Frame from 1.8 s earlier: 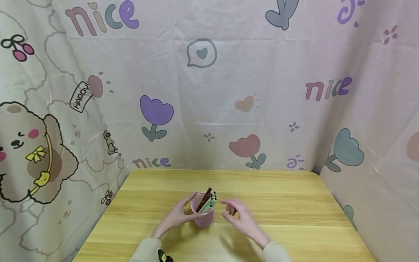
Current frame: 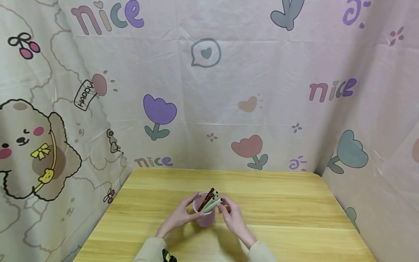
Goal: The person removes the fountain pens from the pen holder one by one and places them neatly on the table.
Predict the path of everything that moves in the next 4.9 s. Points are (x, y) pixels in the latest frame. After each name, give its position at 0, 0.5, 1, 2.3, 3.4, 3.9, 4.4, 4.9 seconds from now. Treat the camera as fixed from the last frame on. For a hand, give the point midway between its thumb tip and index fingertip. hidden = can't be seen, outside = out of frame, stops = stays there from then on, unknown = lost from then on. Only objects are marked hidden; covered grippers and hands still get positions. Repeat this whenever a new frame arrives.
light green fountain pen: (212, 206) (218, 201) (234, 195) (246, 213) (246, 222) stops
right hand: (213, 205) (223, 198) (243, 194) (242, 202) (240, 214) stops

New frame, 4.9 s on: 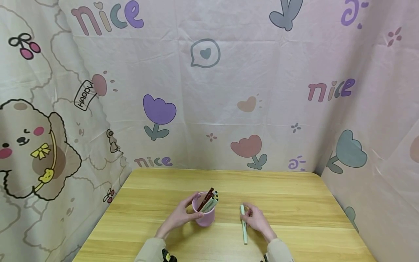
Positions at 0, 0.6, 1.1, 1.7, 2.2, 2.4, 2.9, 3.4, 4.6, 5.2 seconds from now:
right hand: (238, 213) (239, 213) (239, 214) (239, 213) (239, 213) (240, 213) (239, 213) (238, 211) (213, 206) (206, 203)

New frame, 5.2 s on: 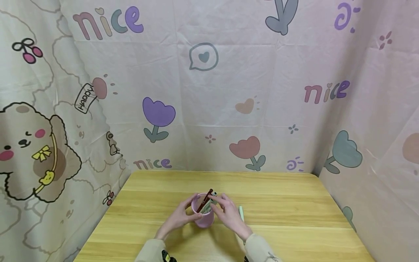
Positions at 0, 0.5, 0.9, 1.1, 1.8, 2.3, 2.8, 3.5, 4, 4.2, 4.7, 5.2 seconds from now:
light green fountain pen: (206, 207) (206, 207) (206, 207) (206, 207) (209, 204) (214, 201) (223, 195) (241, 200) (251, 214) (253, 217) (255, 221) (252, 223)
right hand: (205, 204) (205, 205) (205, 205) (205, 206) (211, 202) (221, 197) (233, 194) (247, 191) (250, 198) (251, 199) (252, 204) (247, 211)

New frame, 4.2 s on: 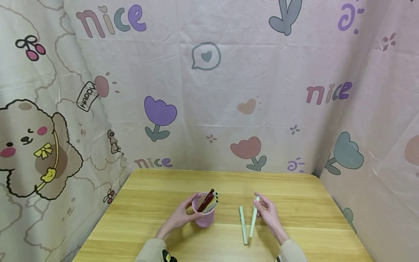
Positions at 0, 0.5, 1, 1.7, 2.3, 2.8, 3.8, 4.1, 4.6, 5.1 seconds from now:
light green fountain pen: (254, 217) (256, 221) (253, 223) (251, 224) stops
right hand: (251, 199) (253, 204) (247, 211) (245, 213) stops

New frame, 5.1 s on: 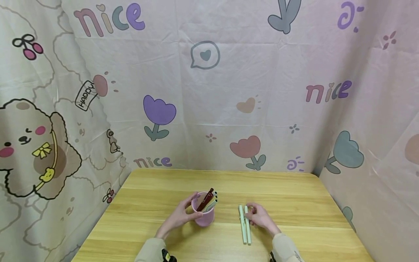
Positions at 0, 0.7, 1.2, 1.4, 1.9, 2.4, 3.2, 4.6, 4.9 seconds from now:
right hand: (242, 213) (243, 213) (242, 209) (237, 209) (221, 206) (214, 204) (211, 206) (209, 205) (212, 204)

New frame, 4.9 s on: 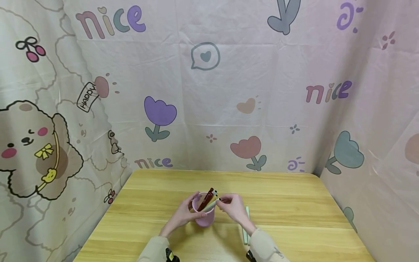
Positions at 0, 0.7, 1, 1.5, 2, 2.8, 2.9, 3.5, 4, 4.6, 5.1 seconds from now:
light green fountain pen: (211, 205) (220, 201) (228, 198) (238, 202) (248, 207) (258, 216) (258, 217) (256, 218) (258, 221) (257, 225) (256, 226)
right hand: (213, 204) (228, 196) (236, 193) (243, 192) (248, 194) (252, 199) (253, 200) (254, 203) (253, 206) (251, 213) (250, 213)

